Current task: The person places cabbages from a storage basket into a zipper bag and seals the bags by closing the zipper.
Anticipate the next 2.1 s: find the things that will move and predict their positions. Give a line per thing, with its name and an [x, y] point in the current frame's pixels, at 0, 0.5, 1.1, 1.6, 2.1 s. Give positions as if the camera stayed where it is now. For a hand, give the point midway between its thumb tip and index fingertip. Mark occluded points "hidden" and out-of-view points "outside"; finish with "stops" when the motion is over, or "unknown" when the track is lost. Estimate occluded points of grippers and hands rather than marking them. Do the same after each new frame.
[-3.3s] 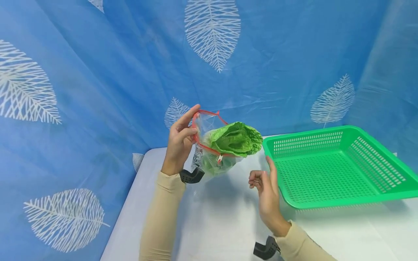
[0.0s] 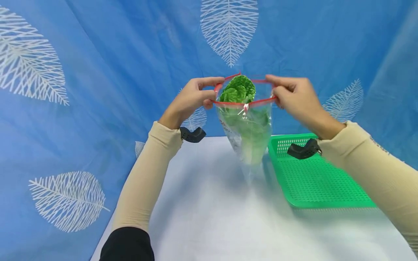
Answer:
clear printed zipper bag with red seal: [247, 127] [246, 130] [237, 134] [193, 136] [191, 168]
green and white napa cabbage: [243, 110] [242, 121] [237, 124] [193, 125] [188, 154]
napa cabbage with darker green leaves: [253, 138] [248, 143] [240, 150] [194, 151] [178, 172]
left hand: [223, 88] [223, 89] [221, 92] [183, 94] [217, 153]

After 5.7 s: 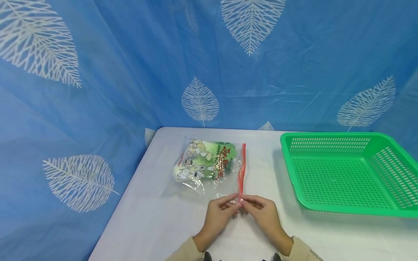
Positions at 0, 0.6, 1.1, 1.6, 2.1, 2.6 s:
right hand: [243, 201] [245, 192] [246, 179] [247, 166] [246, 155] [246, 148]

